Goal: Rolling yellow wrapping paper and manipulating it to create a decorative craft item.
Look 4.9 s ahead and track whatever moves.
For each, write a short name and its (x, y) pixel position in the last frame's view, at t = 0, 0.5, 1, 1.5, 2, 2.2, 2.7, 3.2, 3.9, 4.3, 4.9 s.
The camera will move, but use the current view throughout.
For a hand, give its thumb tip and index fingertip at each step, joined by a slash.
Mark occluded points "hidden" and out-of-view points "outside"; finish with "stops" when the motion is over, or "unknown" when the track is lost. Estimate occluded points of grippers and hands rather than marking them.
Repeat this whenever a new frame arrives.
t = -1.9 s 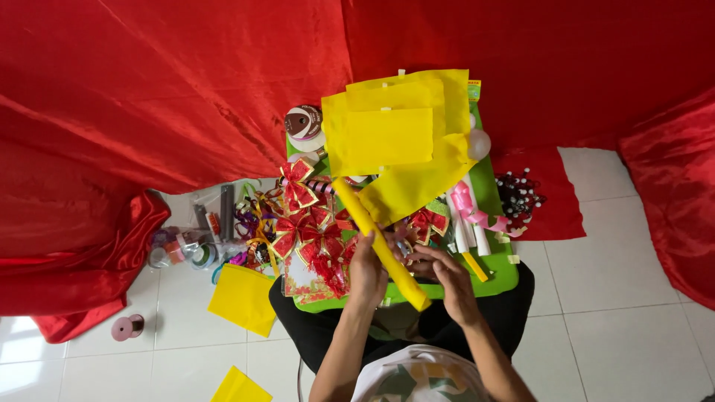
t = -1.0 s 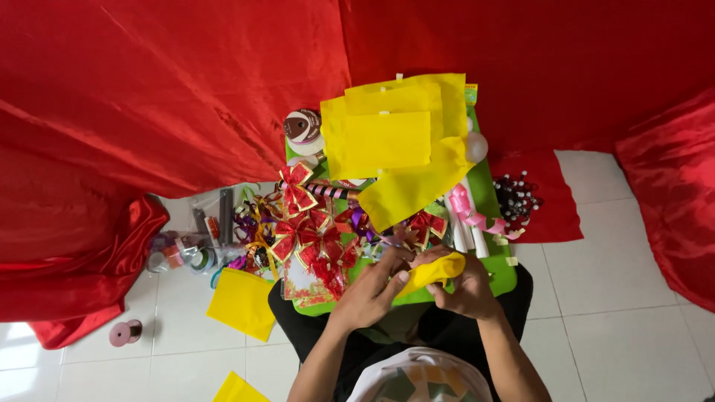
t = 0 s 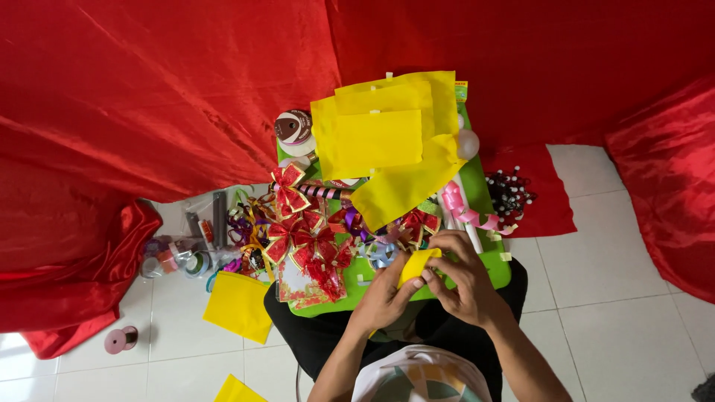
rolled yellow paper tube: (411, 271) (414, 274) (413, 278) (410, 268) (409, 266) (409, 265) (406, 253) (384, 269) (375, 265) (398, 230) (375, 246)
left hand: (422, 279)/(420, 272) (423, 282)/(419, 278) (425, 284)/(420, 280) (424, 272)/(415, 256) (423, 272)/(411, 258) (422, 268)/(410, 253) (420, 258)/(406, 245) (421, 257)/(409, 244) (420, 257)/(408, 239) (411, 277)/(402, 263) (370, 241)/(370, 222)
right hand: (425, 272)/(428, 266) (438, 272)/(438, 240) (430, 274)/(423, 272) (418, 272)/(423, 258) (415, 265)/(418, 264) (414, 263)/(419, 264) (409, 249)/(413, 255) (413, 245)/(414, 260) (415, 252)/(420, 245) (452, 245)/(447, 240) (414, 279)/(392, 273)

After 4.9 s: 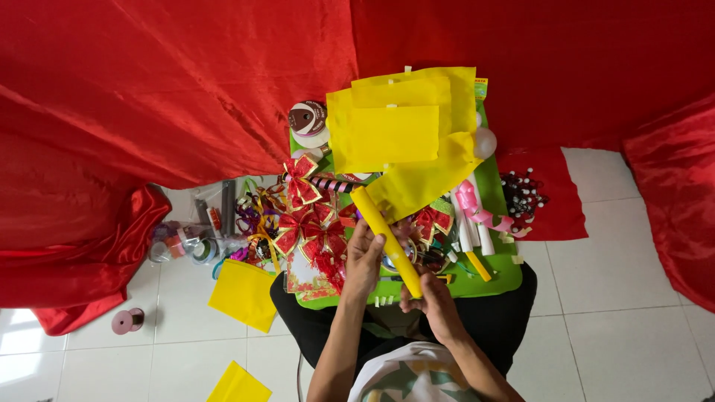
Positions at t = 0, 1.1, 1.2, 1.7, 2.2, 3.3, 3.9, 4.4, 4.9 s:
rolled yellow paper tube: (387, 241) (336, 272) (333, 276) (339, 280) (342, 280) (364, 240) (358, 246) (375, 257) (379, 259)
pale pink patterned ribbon: (401, 231) (401, 231) (401, 231) (401, 231) (392, 233) (434, 226) (407, 244) (399, 257) (404, 263)
left hand: (383, 236)/(384, 217) (300, 240)/(321, 244) (298, 244)/(320, 246) (306, 247)/(327, 249) (311, 247)/(333, 248) (399, 247)/(397, 229) (392, 255)/(381, 244) (410, 256)/(403, 261) (405, 258)/(402, 267)
right hand: (425, 277)/(401, 270) (403, 274)/(399, 261) (422, 241)/(420, 233) (410, 202)/(408, 197) (398, 232)/(398, 230) (454, 221)/(458, 177) (415, 247)/(442, 198) (417, 258)/(425, 239) (410, 261)/(410, 240)

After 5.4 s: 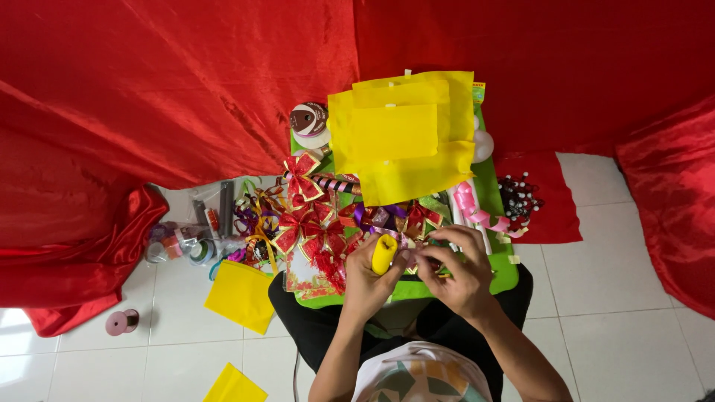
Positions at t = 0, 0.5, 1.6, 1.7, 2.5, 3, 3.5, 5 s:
rolled yellow paper tube: (383, 255) (392, 266) (387, 264) (386, 265) (374, 261) (389, 258) (384, 257) (393, 273)
pale pink patterned ribbon: (408, 248) (393, 237) (394, 239) (394, 239) (396, 240) (407, 241) (406, 240) (401, 236)
left hand: (408, 252)/(402, 264) (411, 261)/(408, 258) (415, 261)/(408, 270) (416, 262)/(406, 272) (403, 260)/(394, 269) (416, 259)/(410, 260) (417, 259)/(412, 254) (414, 256)/(417, 247)
right hand: (419, 252)/(422, 250) (413, 250)/(415, 249) (424, 253)/(419, 258) (424, 250)/(420, 256) (455, 290)/(453, 284) (422, 273)/(422, 247) (425, 251)/(418, 248) (426, 250)/(425, 248)

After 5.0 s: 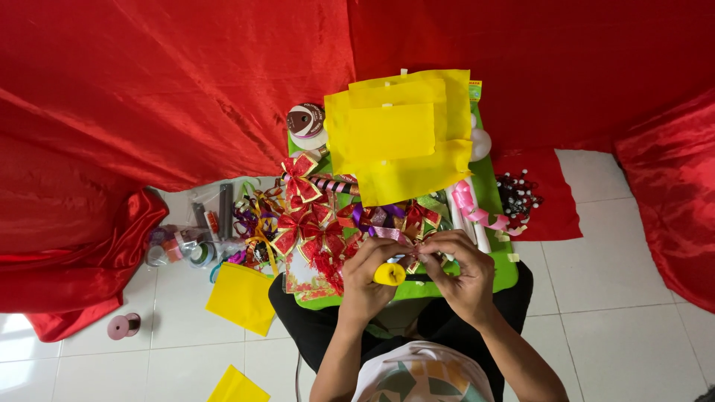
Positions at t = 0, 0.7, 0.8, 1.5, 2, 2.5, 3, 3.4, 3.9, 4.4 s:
rolled yellow paper tube: (389, 275) (380, 265) (381, 264) (387, 253) (380, 268) (377, 273) (374, 274) stops
pale pink patterned ribbon: (397, 238) (393, 237) (392, 237) (417, 250) (425, 251) (423, 255) (422, 259) (420, 262) (422, 258) (418, 256)
left hand: (409, 258)/(412, 249) (409, 255)/(406, 256) (409, 255)/(406, 256) (410, 252)/(407, 230) (422, 262)/(419, 232) (420, 253)/(416, 238) (420, 256)/(414, 234) (420, 259)/(415, 236) (419, 257)/(414, 236) (419, 256)/(415, 245)
right hand: (421, 251)/(420, 249) (412, 259)/(407, 248) (412, 257)/(407, 247) (428, 253)/(424, 254) (430, 241)/(427, 243) (427, 247)/(428, 242) (428, 252)/(432, 246) (429, 255)/(432, 250) (433, 263)/(432, 252) (423, 249)/(427, 249)

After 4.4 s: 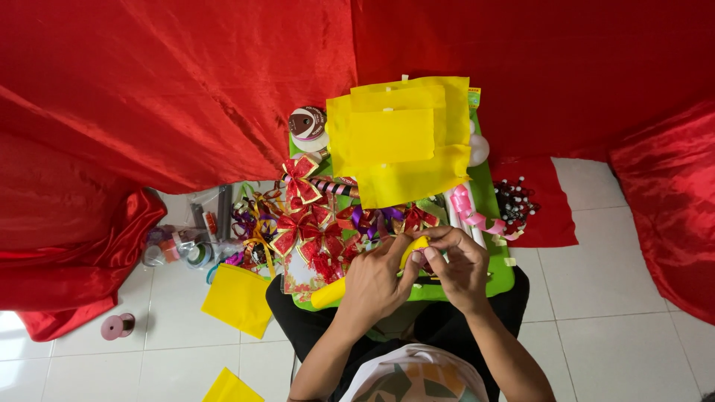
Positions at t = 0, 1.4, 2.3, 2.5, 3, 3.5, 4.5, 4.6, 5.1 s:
rolled yellow paper tube: (371, 271) (368, 266) (358, 250) (360, 247) (362, 259) (365, 261) (366, 259) (365, 260) (372, 259)
pale pink patterned ribbon: (419, 257) (417, 252) (401, 248) (402, 246) (418, 244) (421, 247) hidden hidden hidden
small piece of tape: hidden hidden hidden hidden (437, 253) (426, 240) hidden hidden (429, 240)
left hand: (419, 257)/(415, 246) (414, 254)/(410, 244) (402, 236)/(397, 229) (405, 234)/(399, 226) (418, 248)/(407, 237) (423, 251)/(411, 240) (421, 250)/(410, 240) (424, 249)/(411, 241) (428, 251)/(417, 239)
right hand: (424, 250)/(427, 250) (421, 244)/(424, 245) (390, 308)/(390, 303) (389, 306)/(390, 305) (437, 266)/(437, 265) (431, 243)/(429, 243) (428, 242)/(428, 241) (429, 241)/(430, 240) (441, 243)/(442, 237)

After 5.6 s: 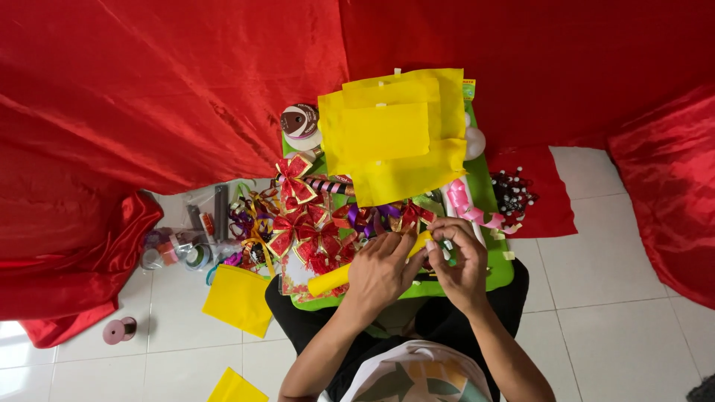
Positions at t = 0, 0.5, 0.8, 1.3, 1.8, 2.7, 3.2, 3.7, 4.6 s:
rolled yellow paper tube: (371, 264) (377, 265) (379, 266) (380, 267) (382, 268) (378, 268) (376, 266) (394, 253) (393, 287)
pale pink patterned ribbon: hidden hidden (381, 231) (380, 231) (381, 230) (381, 229) (379, 227) (411, 250) (401, 264)
small piece of tape: (428, 241) (432, 243) (434, 245) hidden hidden (428, 248) (421, 246) (414, 244) hidden
left hand: (426, 250)/(415, 237) (436, 253)/(425, 237) (436, 253)/(421, 237) (434, 255)/(424, 238) (432, 257)/(422, 240) (428, 257)/(417, 242) (428, 253)/(418, 238) (414, 249)/(418, 243) (384, 247)/(418, 268)
right hand: (428, 241)/(431, 241) (432, 232)/(434, 248) (444, 244)/(425, 227) (433, 239)/(425, 232) (434, 243)/(424, 234) (430, 249)/(432, 247) (426, 237)/(429, 251) (416, 257)/(423, 257) (405, 266)/(421, 265)

